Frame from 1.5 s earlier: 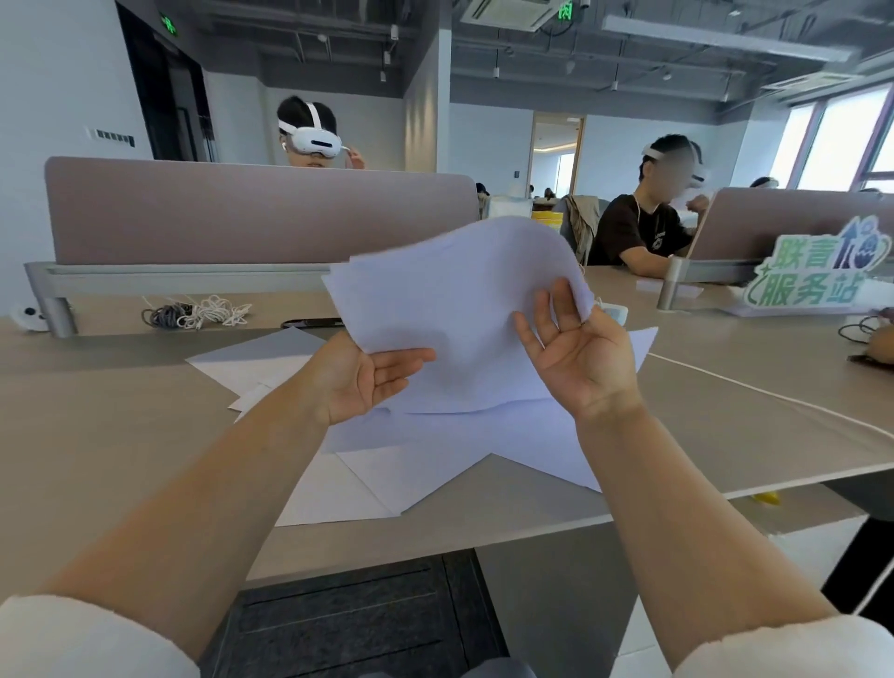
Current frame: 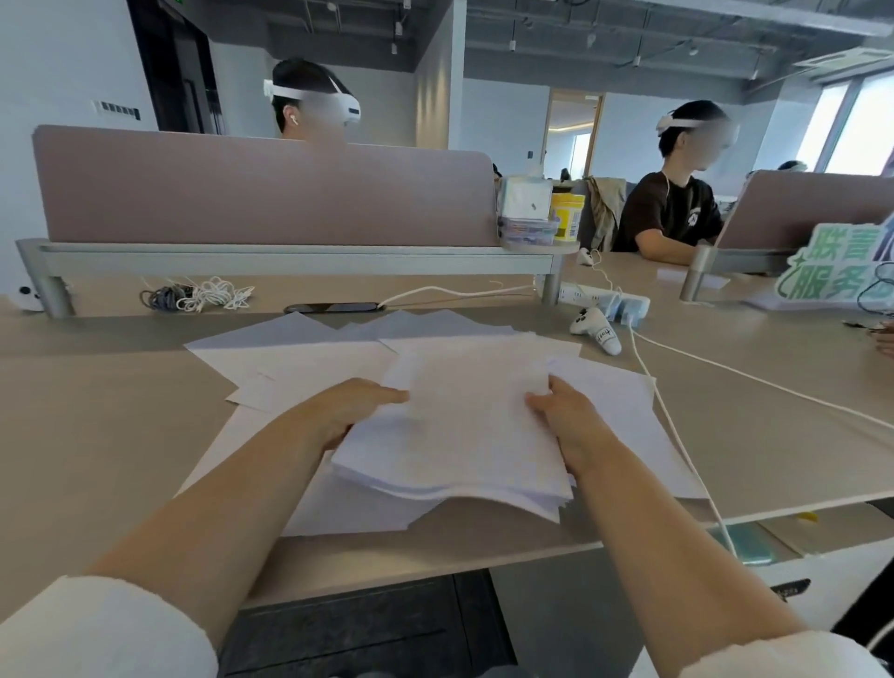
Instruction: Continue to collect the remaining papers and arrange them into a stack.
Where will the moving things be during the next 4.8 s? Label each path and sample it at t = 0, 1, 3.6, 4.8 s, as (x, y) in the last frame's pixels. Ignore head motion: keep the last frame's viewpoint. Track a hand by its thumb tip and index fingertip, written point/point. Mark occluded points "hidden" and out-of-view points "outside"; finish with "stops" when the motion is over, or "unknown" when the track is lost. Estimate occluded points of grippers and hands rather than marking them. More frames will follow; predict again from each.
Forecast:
stack of white papers: (461, 419) (479, 331) (466, 356) (496, 338)
left hand: (410, 397)/(409, 405) (385, 313)/(390, 341) (410, 330)/(398, 343) (467, 325)/(472, 329)
right hand: (526, 399)/(514, 384) (456, 346)/(468, 336) (493, 353)/(520, 351) (499, 342)/(496, 335)

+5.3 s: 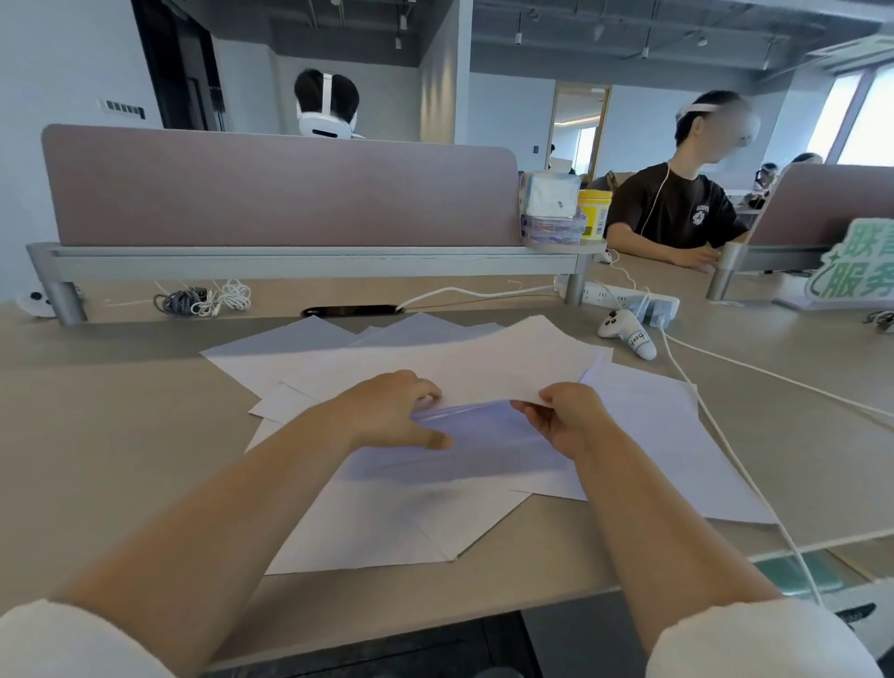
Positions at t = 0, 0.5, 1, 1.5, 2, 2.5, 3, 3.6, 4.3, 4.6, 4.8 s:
stack of white papers: (496, 370) (482, 387) (486, 399) (474, 392) (513, 356) (587, 420) (584, 429) (588, 415) (609, 393) (534, 337) (445, 318)
left hand: (450, 442)/(440, 394) (436, 448)/(430, 419) (426, 453)/(450, 411) (419, 425)/(435, 420) (420, 361)/(446, 354) (524, 470)/(524, 445) (519, 471)/(534, 457) (525, 427)/(531, 409) (559, 418)/(559, 409) (450, 280)/(453, 289) (323, 309)/(327, 342)
right hand: (543, 402)/(530, 388) (541, 404)/(536, 400) (546, 393)/(598, 352) (481, 418)/(467, 408) (583, 372)/(540, 346) (637, 458)/(608, 449) (634, 472)/(603, 452) (611, 434)/(595, 438) (603, 408)/(598, 376) (555, 326)/(560, 312) (479, 296)/(475, 285)

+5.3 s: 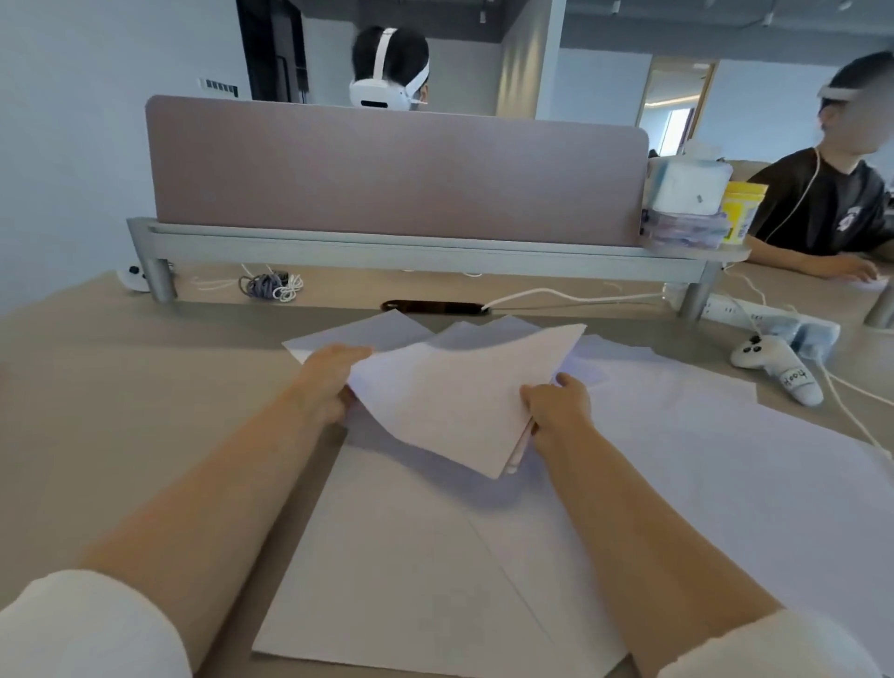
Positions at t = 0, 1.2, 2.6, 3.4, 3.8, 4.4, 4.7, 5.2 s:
stack of white papers: (454, 394) (463, 394) (475, 387) (458, 409) (459, 405) (457, 400) (457, 401) (461, 408)
left hand: (374, 350)/(368, 342) (371, 348)/(359, 357) (430, 382)/(432, 379) (387, 402)/(364, 382) (390, 415)/(367, 387) (391, 415)/(386, 396) (393, 416)/(385, 397) (398, 410)/(370, 382)
right hand: (524, 391)/(550, 375) (518, 411)/(514, 387) (520, 398)/(515, 389) (532, 411)/(521, 402) (532, 396)/(541, 394) (532, 382)/(534, 386) (518, 388)/(525, 388) (521, 401)/(529, 401)

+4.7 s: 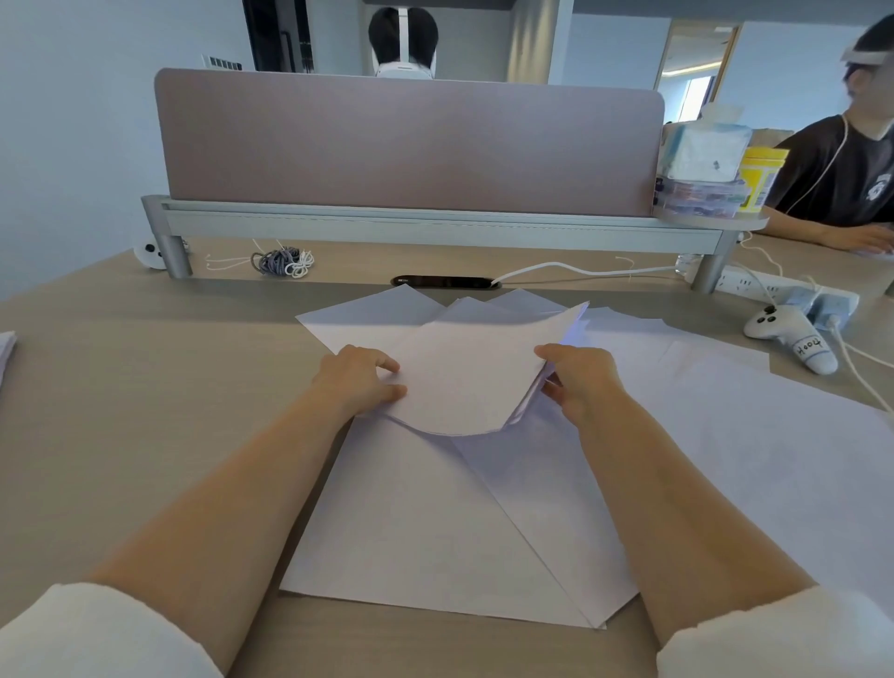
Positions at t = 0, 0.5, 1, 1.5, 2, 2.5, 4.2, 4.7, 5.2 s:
stack of white papers: (468, 369) (472, 376) (468, 380) (495, 333) (509, 379) (494, 402) hidden hidden (627, 419)
white paper sheet: (408, 520) (408, 520) (408, 520) (423, 504) (465, 505) (469, 524) hidden hidden hidden
left hand: (405, 384)/(397, 366) (410, 377)/(383, 352) (406, 359)/(383, 345) (380, 312)/(369, 369) (358, 357)/(373, 399) (393, 445)/(400, 438) unknown
right hand: (529, 356)/(535, 356) (531, 368)/(539, 369) (531, 361)/(545, 357) (562, 363)/(560, 349) (599, 410)/(597, 407) (590, 430)/(582, 424) unknown

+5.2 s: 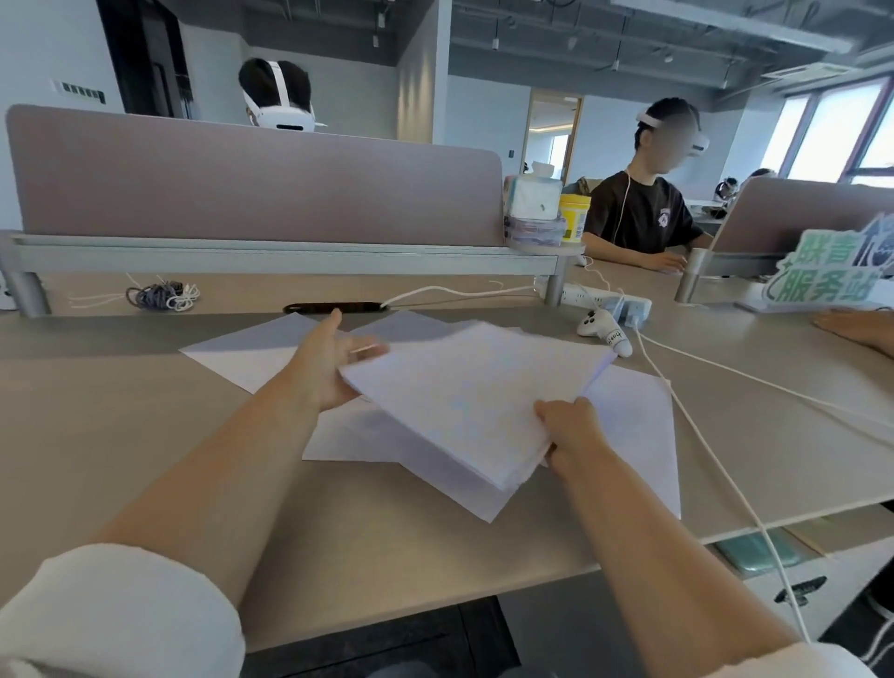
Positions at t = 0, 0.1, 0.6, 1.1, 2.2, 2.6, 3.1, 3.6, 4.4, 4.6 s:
stack of white papers: (478, 398) (467, 423) (469, 421) (474, 426) (300, 350) (297, 358) (294, 368) (301, 364) (255, 313) (291, 305)
left hand: (349, 308)/(384, 340) (361, 341)/(364, 370) (407, 417)/(365, 410) (408, 403)/(395, 397) (245, 347)/(246, 353) (213, 348)/(219, 352) (205, 352)/(199, 377) (223, 359)/(229, 367) (190, 304)/(206, 295) (202, 288)/(217, 281)
right hand: (533, 412)/(533, 400) (528, 427)/(530, 411) (529, 409)/(535, 413) (546, 403)/(556, 409) (358, 366)/(354, 345) (355, 378)/(360, 356) (346, 383)/(339, 366) (343, 386)/(340, 364) (360, 327)/(359, 354) (381, 328)/(381, 362)

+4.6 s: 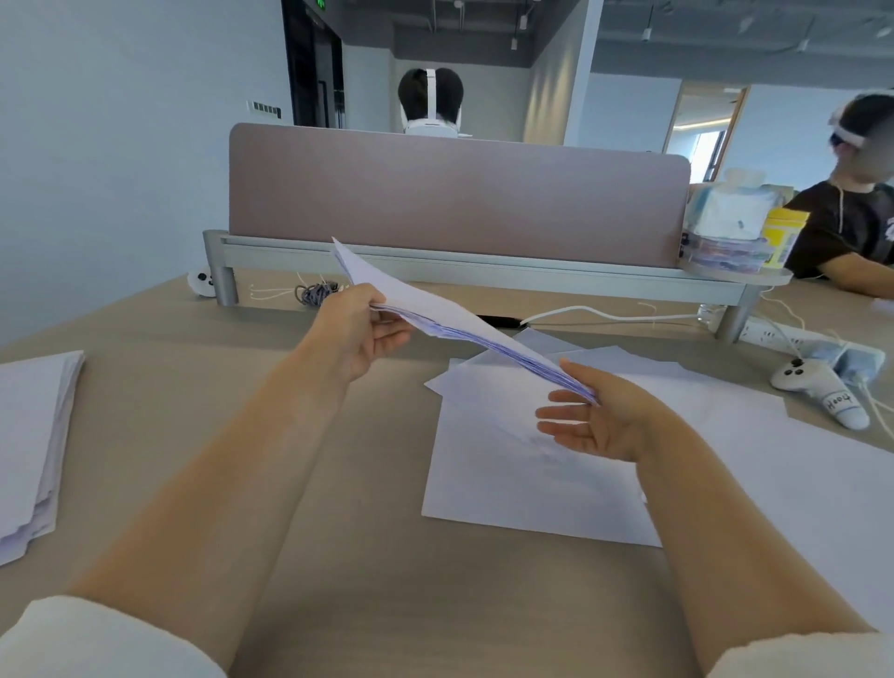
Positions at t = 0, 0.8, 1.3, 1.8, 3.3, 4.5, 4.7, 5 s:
stack of white papers: (461, 327) (525, 429) (531, 435) (526, 427) (479, 393) (498, 442) (477, 408) (432, 426)
left hand: (381, 303)/(397, 299) (449, 385)/(443, 405) (452, 390)/(444, 409) (469, 376)/(484, 386) (425, 356)/(423, 369) (442, 400)/(435, 393) (413, 379)/(412, 377) (366, 402)/(372, 403)
right hand: (553, 362)/(541, 398) (594, 428)/(598, 421) (594, 431)/(602, 430) (587, 399)/(592, 427) (585, 371)/(533, 394) (573, 418)/(569, 412) (554, 401)/(556, 400) (517, 410)/(521, 411)

